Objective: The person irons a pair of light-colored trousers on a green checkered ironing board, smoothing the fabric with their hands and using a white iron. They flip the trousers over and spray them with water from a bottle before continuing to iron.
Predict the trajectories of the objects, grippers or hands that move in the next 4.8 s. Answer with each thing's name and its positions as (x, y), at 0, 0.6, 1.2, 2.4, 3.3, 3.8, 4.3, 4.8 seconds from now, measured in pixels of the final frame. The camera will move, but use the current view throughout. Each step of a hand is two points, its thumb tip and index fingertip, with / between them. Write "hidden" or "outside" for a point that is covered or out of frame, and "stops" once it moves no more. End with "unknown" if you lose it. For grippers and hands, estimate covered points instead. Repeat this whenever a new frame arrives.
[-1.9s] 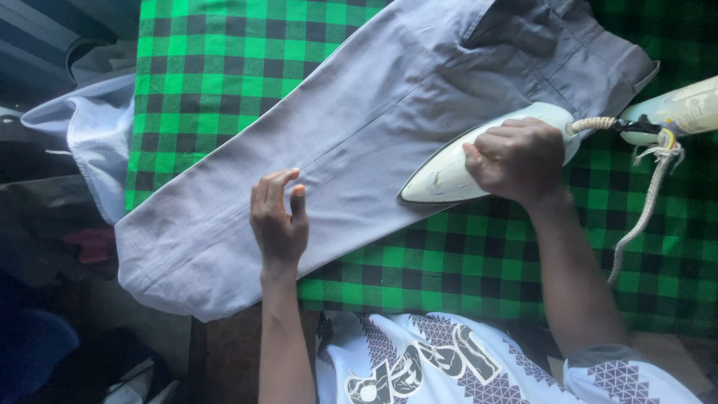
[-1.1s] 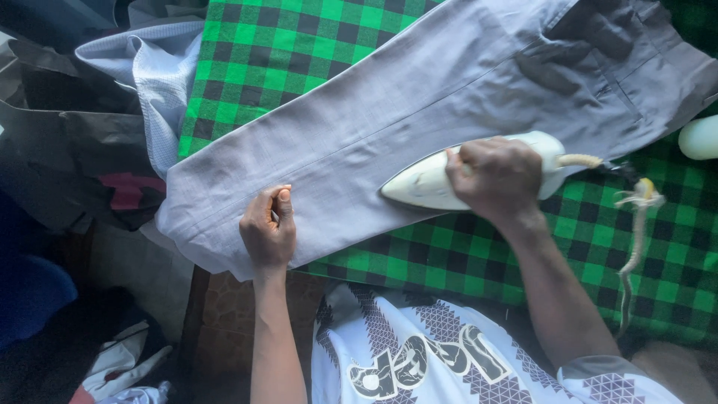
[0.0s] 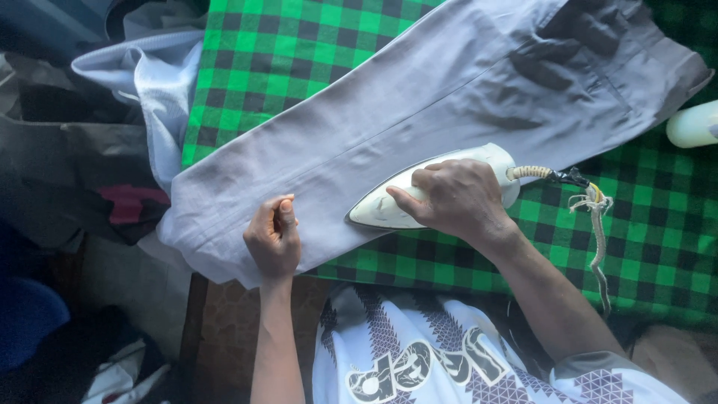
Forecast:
white clothes iron: (432, 191) (583, 142) (449, 180) (420, 212) (336, 227) (289, 263) (397, 217) (333, 242)
light grey trousers: (421, 132) (421, 132) (421, 132) (431, 121) (384, 144) (350, 159) (358, 152) (365, 156)
left hand: (284, 202)/(293, 200) (293, 203)/(299, 202) (283, 189)/(275, 173) (284, 130)/(269, 134) (227, 258)/(252, 248) (170, 305)/(184, 293) (172, 305)/(183, 277) (180, 300)/(172, 302)
right hand: (395, 189)/(419, 194) (573, 108)/(587, 116) (406, 208)/(448, 188) (403, 232)/(417, 203) (309, 257)/(331, 225) (264, 299)/(249, 265) (375, 241)/(363, 207) (305, 278)/(292, 244)

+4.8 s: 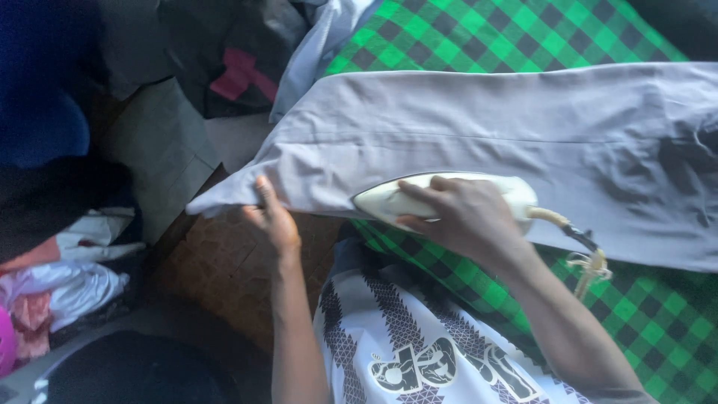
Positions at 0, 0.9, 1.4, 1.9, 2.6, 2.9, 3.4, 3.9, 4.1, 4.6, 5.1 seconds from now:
white clothes iron: (443, 203) (503, 198) (506, 202) (578, 224) (396, 191) (436, 188) (383, 186) (549, 182) (578, 172) (422, 97) (350, 77)
light grey trousers: (494, 148) (501, 138) (496, 148) (511, 153) (516, 157) (498, 145) (517, 145) (509, 154) (513, 157) (525, 146) (495, 143)
left hand: (262, 182)/(245, 182) (282, 171)/(290, 178) (297, 199)/(305, 197) (333, 202)/(313, 194) (282, 193)/(298, 191) (234, 186)/(257, 183) (226, 189)/(239, 187) (257, 164)/(231, 150) (311, 78)/(304, 73) (296, 78)/(302, 91) (263, 67)/(261, 91)
right hand: (399, 221)/(401, 186) (469, 210)/(458, 181) (466, 193)/(476, 165) (547, 204)/(560, 179) (342, 220)/(341, 191) (393, 194)/(390, 165) (329, 226)/(326, 194) (521, 150)/(545, 128) (558, 138)/(578, 113) (380, 105)/(372, 82) (294, 68)/(296, 47)

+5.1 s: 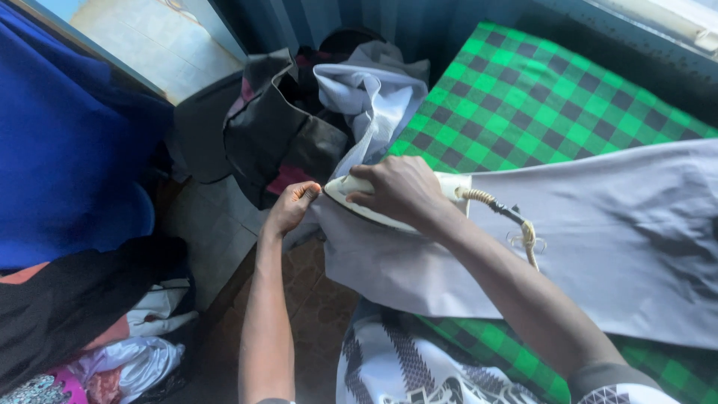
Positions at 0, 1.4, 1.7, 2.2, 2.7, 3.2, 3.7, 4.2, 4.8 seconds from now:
white clothes iron: (398, 199) (631, 223) (648, 183) (636, 281) (651, 302) (597, 302) (676, 283) (663, 286) (652, 324)
light grey trousers: (538, 241) (551, 246) (581, 241) (581, 241) (584, 259) (505, 239) (513, 234) stops
left hand: (319, 185)/(317, 204) (321, 194)/(319, 196) (489, 219)/(495, 199) (502, 201)/(487, 179) (482, 232)/(465, 221) (336, 201)/(332, 183) (470, 287)/(476, 237) (473, 295)/(483, 237) (489, 245)/(473, 214)
right hand: (350, 199)/(350, 177) (631, 169)/(656, 161) (660, 127)/(682, 127) (624, 229)/(634, 220) (658, 274)/(685, 258) (564, 273)/(583, 244) (647, 256)/(690, 233) (625, 266)/(676, 260) (600, 345)/(626, 322)

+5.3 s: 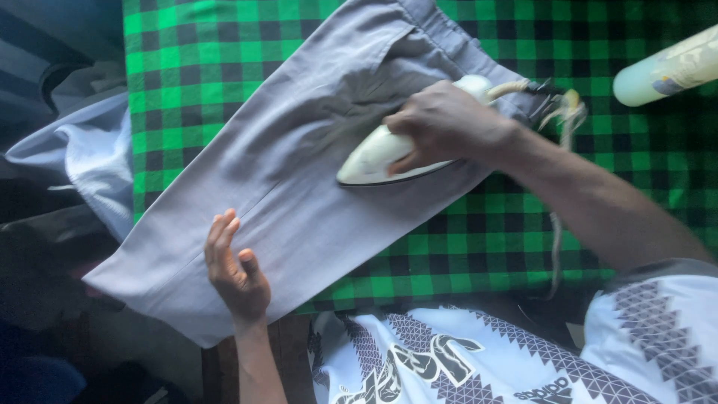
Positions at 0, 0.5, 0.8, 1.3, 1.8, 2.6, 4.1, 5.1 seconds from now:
white clothes iron: (415, 137) (464, 138) (465, 169) (429, 139) (399, 93) (290, 90) (288, 63) (381, 3)
light grey trousers: (325, 174) (325, 174) (325, 174) (325, 174) (325, 174) (307, 189) (318, 195) (332, 194)
left hand: (249, 257)/(238, 220) (352, 232)/(354, 227) (328, 220)/(337, 219) (348, 226)/(351, 220) (238, 131)/(211, 114) (205, 105)/(221, 126) (209, 138)/(212, 131) (293, 72)/(297, 73)
right hand: (390, 174)/(405, 138) (452, 177)/(453, 138) (452, 214)/(448, 174) (405, 168)/(417, 136) (382, 121)/(396, 88) (277, 124)/(284, 88) (307, 109)/(296, 68) (374, 21)/outside

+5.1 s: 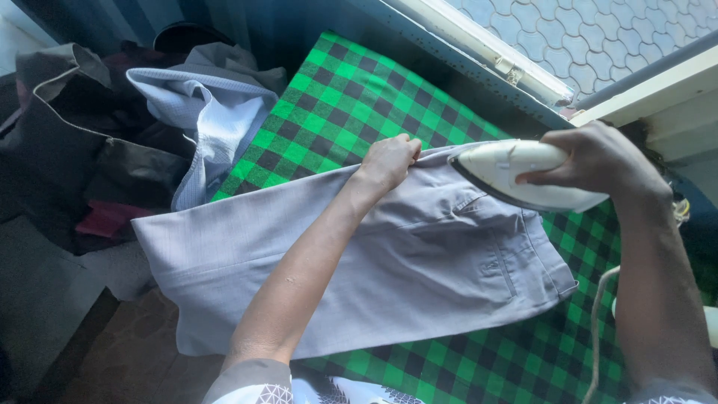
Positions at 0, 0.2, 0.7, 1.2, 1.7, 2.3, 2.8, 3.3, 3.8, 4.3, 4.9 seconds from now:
white clothes iron: (533, 174) (519, 185) (474, 162) (483, 167) (474, 159) (430, 142) (523, 172) (486, 165) (483, 163) (492, 188) (457, 156)
left hand: (408, 159)/(412, 161) (409, 155)/(408, 156) (389, 156)/(383, 153) (376, 155)/(370, 149) (318, 175)/(314, 179) (314, 171)/(307, 177) (421, 154)/(409, 156) (415, 148)/(409, 151) (415, 150)/(411, 152) (382, 157)/(374, 163) (337, 170)/(334, 172)
right hand: (524, 182)/(547, 173) (503, 192)/(512, 175) (450, 168)/(469, 146) (467, 180)/(479, 156) (455, 161)/(483, 151) (406, 142)/(432, 129) (495, 168)/(526, 158) (464, 150)/(484, 145) (462, 140)/(493, 144) (473, 185)/(480, 170) (432, 151)/(448, 137)

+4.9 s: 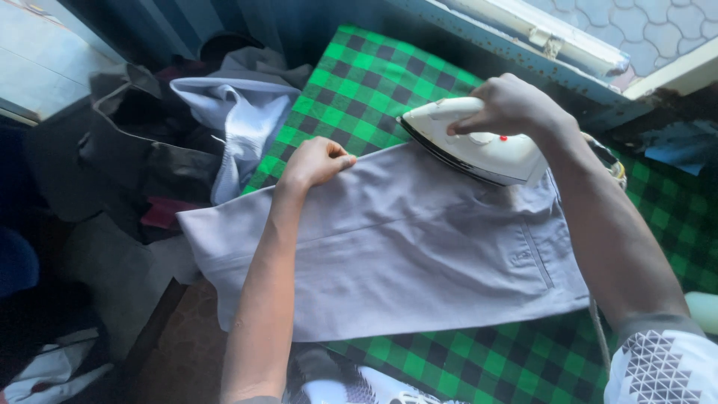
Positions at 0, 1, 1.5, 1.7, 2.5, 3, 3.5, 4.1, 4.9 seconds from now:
white clothes iron: (477, 140) (406, 166) (331, 215) (329, 225) (576, 272) (473, 297) (575, 283) (427, 307) (373, 222)
light grey trousers: (393, 244) (383, 246) (375, 244) (381, 238) (395, 246) (427, 251) (427, 251) (435, 231) (382, 255)
left hand: (352, 162)/(351, 164) (279, 179)/(283, 192) (268, 192)/(271, 200) (265, 191)/(270, 198) (266, 189)/(258, 192) (283, 189)/(261, 167) (408, 345)/(403, 320) (219, 310)/(251, 306) (195, 322)/(216, 321)
right hand: (449, 136)/(468, 120) (374, 157)/(403, 141) (304, 183)/(319, 142) (310, 199)/(316, 167) (567, 274)/(549, 239) (431, 335)/(419, 314) (542, 269)/(541, 247) (372, 332)/(376, 307) (361, 226)/(339, 185)

